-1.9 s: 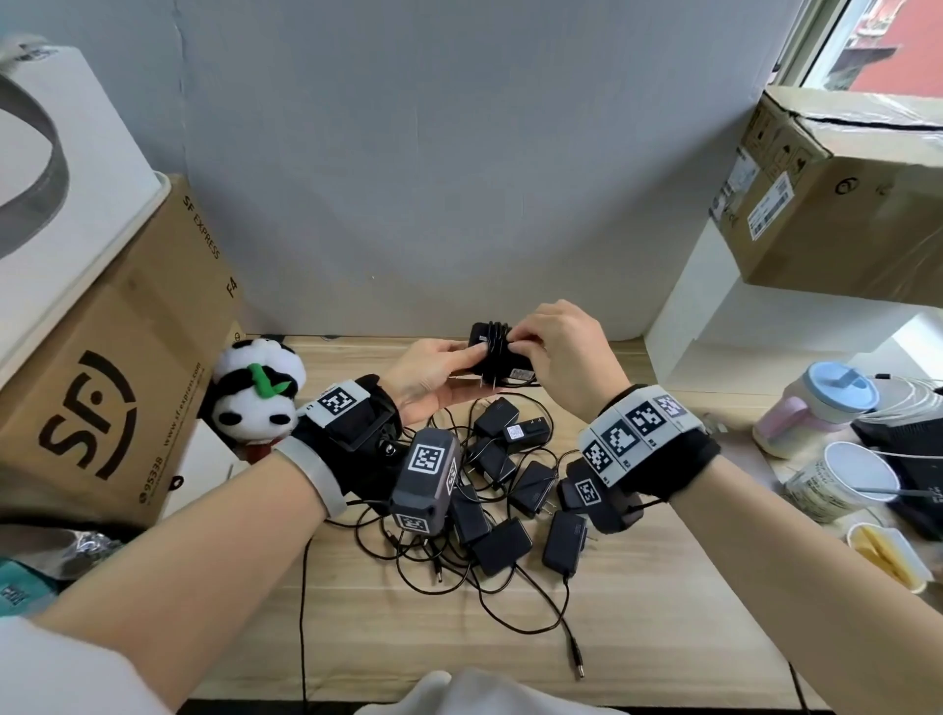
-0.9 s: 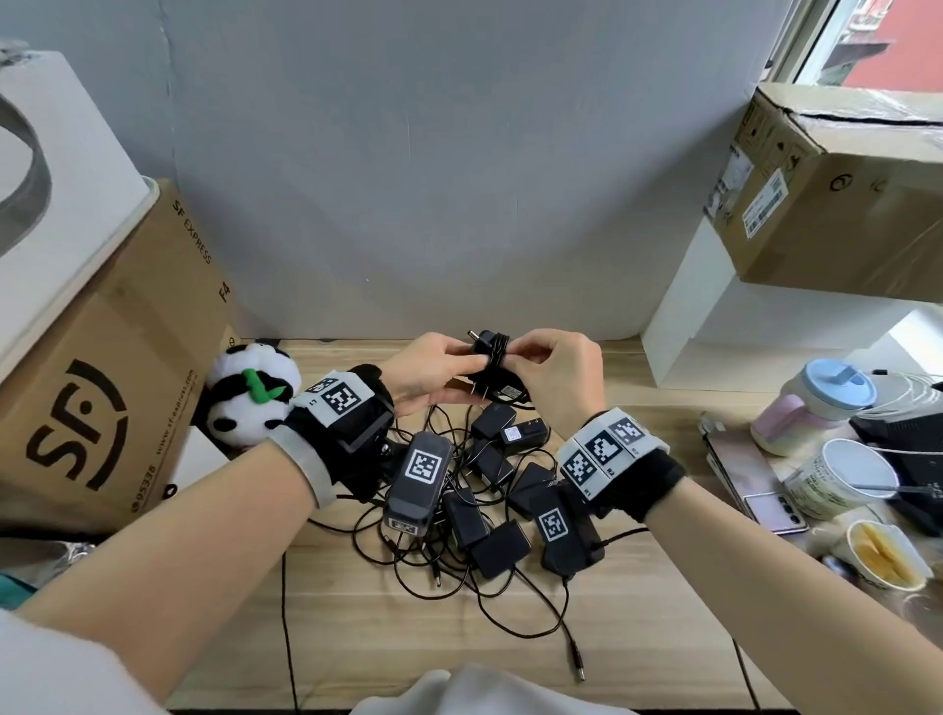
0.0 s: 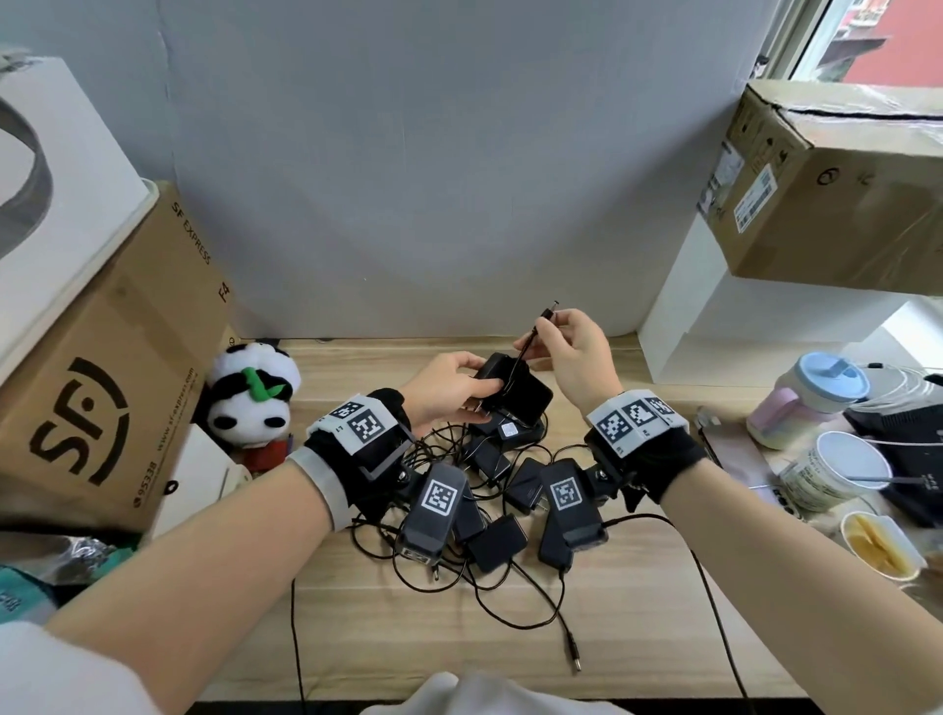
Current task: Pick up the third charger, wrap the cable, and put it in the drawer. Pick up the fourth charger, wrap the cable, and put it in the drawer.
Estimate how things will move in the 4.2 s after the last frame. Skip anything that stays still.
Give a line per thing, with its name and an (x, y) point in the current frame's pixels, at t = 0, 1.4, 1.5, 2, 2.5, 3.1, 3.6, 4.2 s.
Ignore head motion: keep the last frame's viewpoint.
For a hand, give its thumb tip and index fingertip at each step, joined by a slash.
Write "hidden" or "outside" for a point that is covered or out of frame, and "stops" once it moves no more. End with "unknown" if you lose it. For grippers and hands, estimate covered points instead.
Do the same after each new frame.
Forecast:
black charger with cable: (514, 388) outside outside outside outside (769, 712) hidden hidden
left hand: (497, 385)/(498, 372) outside outside outside outside/(714, 702) outside outside (542, 509)/(556, 509)
right hand: (542, 319)/(539, 325) outside outside outside outside outside outside (634, 537)/(613, 537)

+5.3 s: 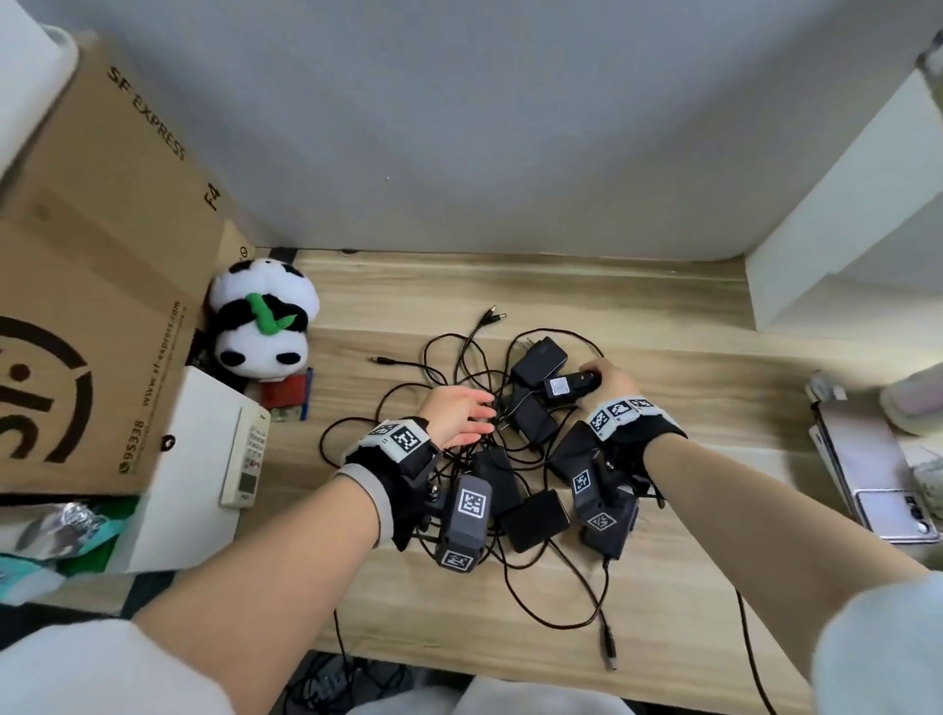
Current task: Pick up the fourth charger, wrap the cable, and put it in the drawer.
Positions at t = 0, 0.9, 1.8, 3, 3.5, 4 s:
black charger with cable: (572, 385) (616, 268) (564, 188) (542, 271) (558, 350) (535, 317)
left hand: (481, 400)/(497, 403) (573, 278)/(621, 316) (545, 211)/(545, 202) (519, 268)/(521, 284) (549, 332)/(573, 340) (525, 302)/(535, 287)
right hand: (590, 399)/(580, 370) (642, 256)/(606, 220) (571, 342)/(576, 366) (606, 312)/(611, 353) (592, 328)/(618, 352) (588, 315)/(577, 355)

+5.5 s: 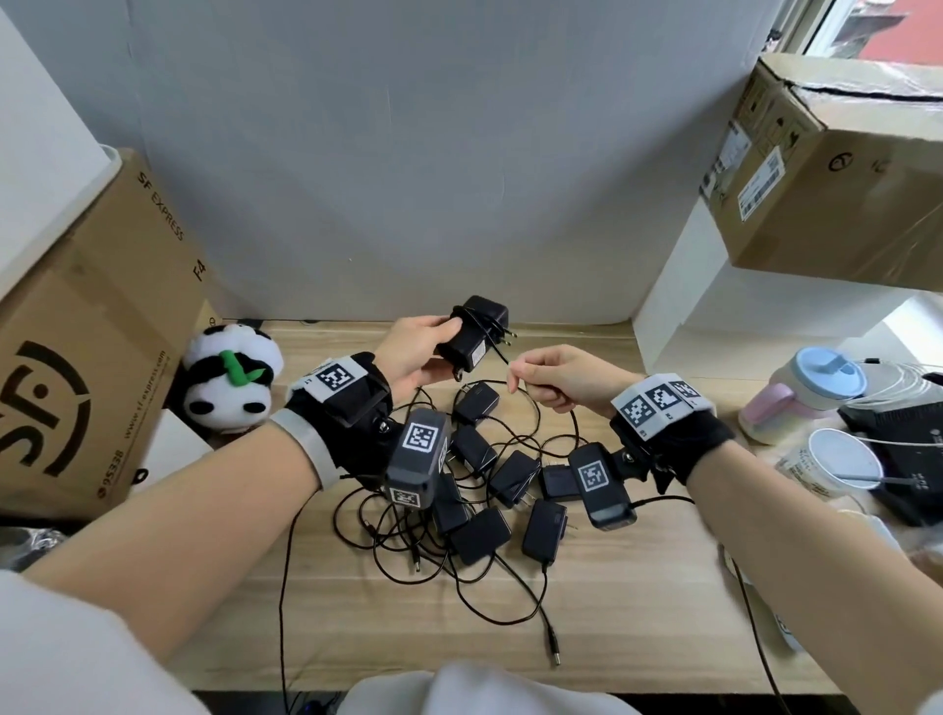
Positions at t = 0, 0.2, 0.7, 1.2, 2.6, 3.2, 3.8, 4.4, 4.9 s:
black charger with cable: (473, 333) (480, 330) (491, 379) (470, 330) (476, 373) (481, 359) (476, 354) (478, 345) (475, 353)
left hand: (459, 323)/(467, 323) (457, 318)/(474, 325) (493, 365)/(485, 348) (446, 316)/(469, 316) (477, 345)/(480, 363) (471, 353)/(473, 363) (489, 388)/(470, 379) (489, 368)/(480, 359) (472, 360)/(475, 361)
right hand: (511, 363)/(513, 392) (521, 364)/(527, 392) (501, 316)/(503, 341) (520, 362)/(532, 392) (510, 359)/(521, 366) (521, 342)/(501, 360) (499, 342)/(487, 372) (510, 331)/(490, 363) (537, 334)/(521, 356)

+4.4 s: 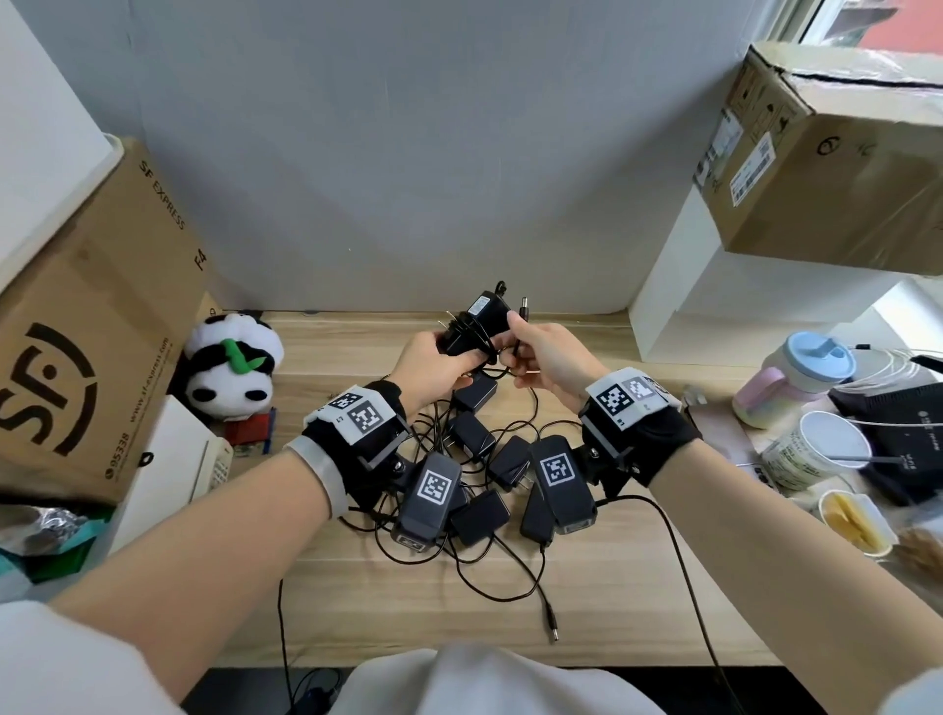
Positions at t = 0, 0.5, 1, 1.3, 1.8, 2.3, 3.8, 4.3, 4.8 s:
black charger with cable: (476, 327) (473, 335) (484, 350) (491, 354) (483, 357) (494, 362) (694, 610) outside outside
left hand: (487, 349)/(478, 341) (470, 342)/(473, 344) (476, 355)/(485, 353) (484, 358)/(490, 361) (484, 357)/(486, 357) (486, 359)/(483, 364) (743, 590)/(725, 611) outside outside
right hand: (507, 312)/(488, 343) (533, 316)/(518, 337) (506, 346)/(504, 345) (498, 344)/(501, 339) (497, 337)/(489, 327) (503, 326)/(506, 340) (742, 590)/(725, 592) outside outside

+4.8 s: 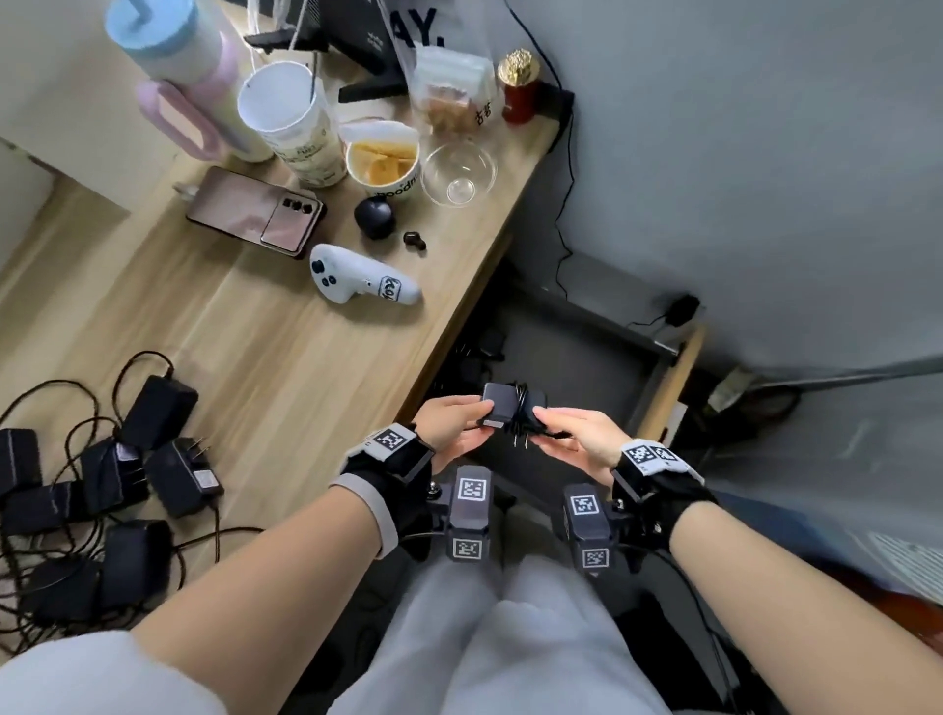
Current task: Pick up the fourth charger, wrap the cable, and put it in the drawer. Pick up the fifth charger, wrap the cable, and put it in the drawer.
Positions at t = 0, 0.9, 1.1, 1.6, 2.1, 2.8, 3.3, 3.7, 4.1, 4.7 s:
black charger with cable: (513, 408) (498, 434) (495, 434) (501, 435) hidden hidden hidden hidden hidden hidden
black charger with cable: (183, 476) (183, 476) (183, 476) (183, 476) (183, 476) (183, 476) (197, 487) (132, 477) outside outside
left hand: (492, 409)/(491, 408) (480, 411)/(476, 413) (478, 413)/(484, 417) (504, 434)/(505, 436) (314, 356)/(338, 354) outside outside/(45, 564) outside/(19, 527) outside outside
right hand: (535, 411)/(528, 415) (509, 445)/(511, 429) (512, 429)/(510, 421) (552, 431)/(539, 432) (357, 353)/(342, 367) (124, 451)/(142, 443) (128, 506)/(183, 466) (77, 483)/(135, 459) outside outside

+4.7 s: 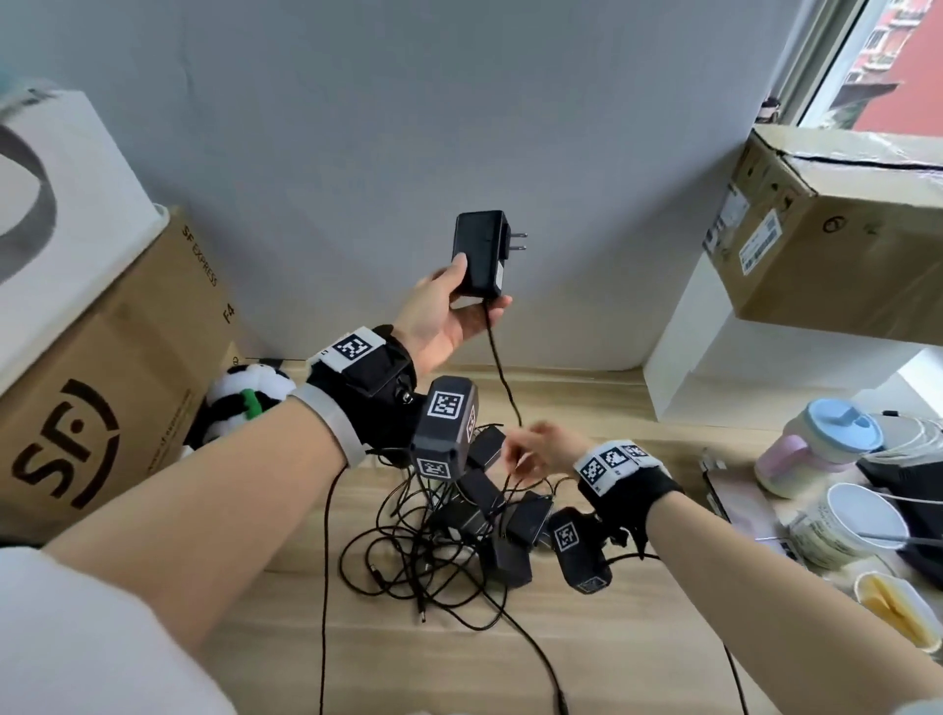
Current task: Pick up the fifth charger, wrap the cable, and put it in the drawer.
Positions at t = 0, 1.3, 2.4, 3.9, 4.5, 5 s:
black charger with cable: (480, 254) (445, 193) (451, 298) (495, 367) (505, 359) (512, 413)
left hand: (463, 259)/(487, 274) (448, 177)/(472, 209) (463, 294)/(462, 303) (491, 355)/(481, 367) (487, 346)/(492, 366) (508, 390)/(499, 402)
right hand: (500, 430)/(505, 460) (578, 284)/(572, 308) (528, 385)/(531, 381) (532, 354)/(519, 372) (527, 402)/(528, 432) (532, 362)/(529, 393)

